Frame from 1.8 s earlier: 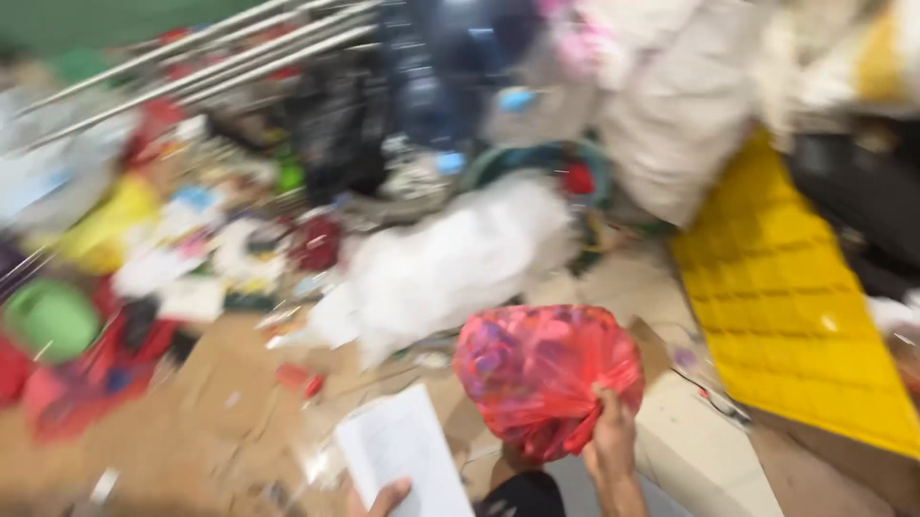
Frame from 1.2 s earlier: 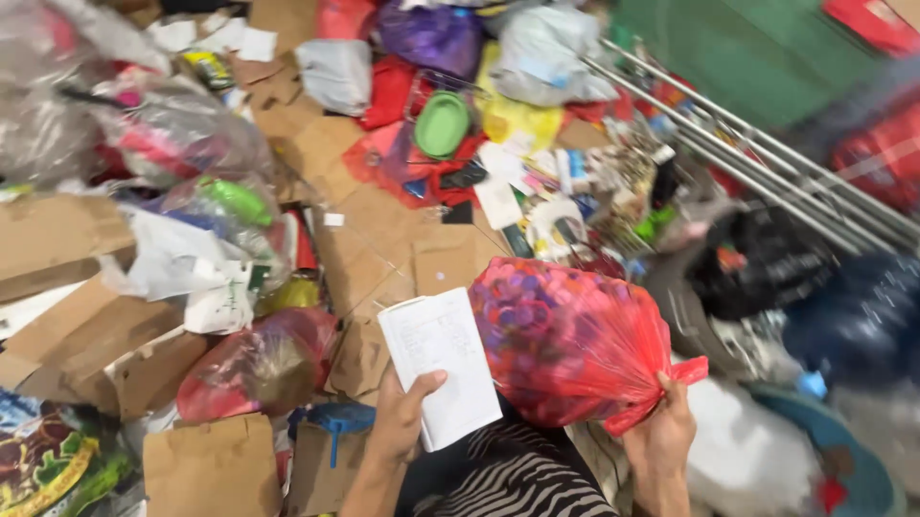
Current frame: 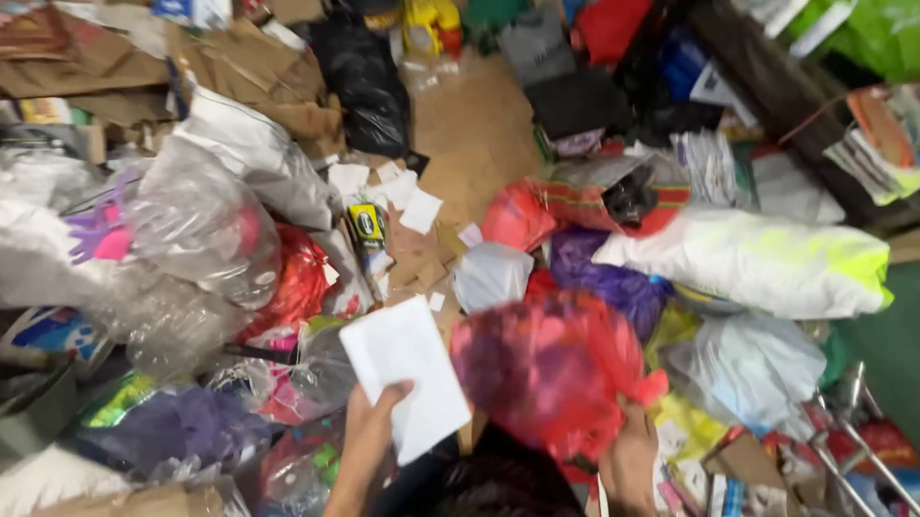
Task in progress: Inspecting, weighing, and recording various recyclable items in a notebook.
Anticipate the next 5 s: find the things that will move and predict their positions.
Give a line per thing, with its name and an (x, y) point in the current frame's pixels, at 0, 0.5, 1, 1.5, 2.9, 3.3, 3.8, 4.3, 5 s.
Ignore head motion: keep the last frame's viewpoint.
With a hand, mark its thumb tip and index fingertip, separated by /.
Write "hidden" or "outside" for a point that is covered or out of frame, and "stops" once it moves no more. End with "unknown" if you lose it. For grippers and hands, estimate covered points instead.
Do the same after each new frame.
red plastic bag of colorful bottle caps: (546, 371) (521, 77) outside outside outside stops
white notebook: (405, 376) (426, 80) outside outside outside outside outside outside outside
left hand: (405, 400)/(406, 382) (426, 71)/(428, 72) outside outside outside outside outside outside outside
right hand: (629, 405)/(615, 393) (547, 165)/(536, 168) (564, 73)/(557, 80) (584, 14)/(569, 15) outside outside outside outside outside

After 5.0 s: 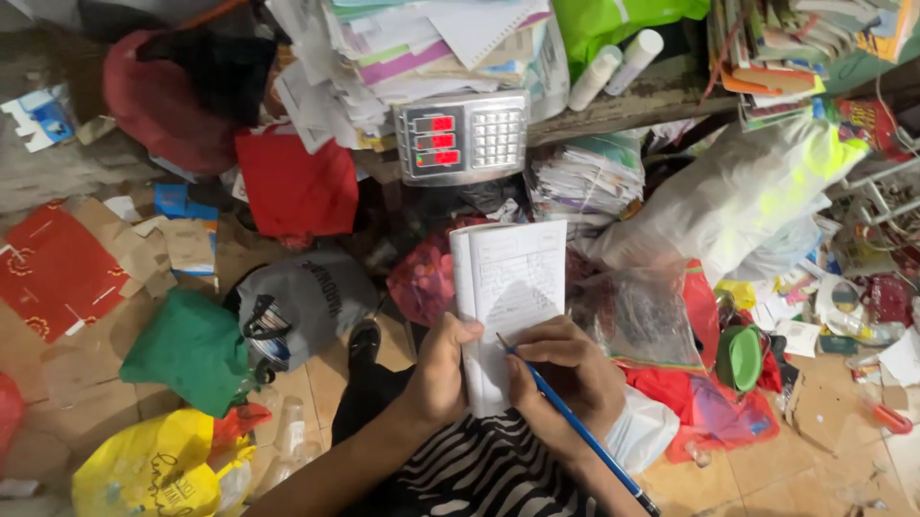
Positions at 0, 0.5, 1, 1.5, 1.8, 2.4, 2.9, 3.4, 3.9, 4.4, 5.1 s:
white notebook: (509, 312) (454, 278) (415, 256) (449, 261) (445, 261) (445, 263) (441, 263) stops
blue pencil: (575, 422) (483, 378) (498, 362) (494, 351) (496, 355) (500, 353) (498, 355) (492, 349) (489, 346) stops
left hand: (470, 324)/(514, 305) (413, 291)/(454, 261) (368, 267)/(401, 244) (415, 282)/(432, 260) (411, 283)/(436, 237) (411, 286)/(439, 239) (406, 288)/(442, 241) (404, 286)/(438, 240) (400, 283)/(442, 240) (400, 280)/(436, 236) (403, 284)/(427, 251)
right hand: (510, 360)/(527, 352) (435, 319)/(451, 306) (448, 301)/(455, 288) (434, 304)/(444, 288) (436, 300)/(454, 289) (434, 299)/(450, 291) (433, 301)/(447, 293) (428, 298)/(442, 290) (424, 296)/(436, 288) (419, 295)/(434, 286) (414, 298)/(426, 287)

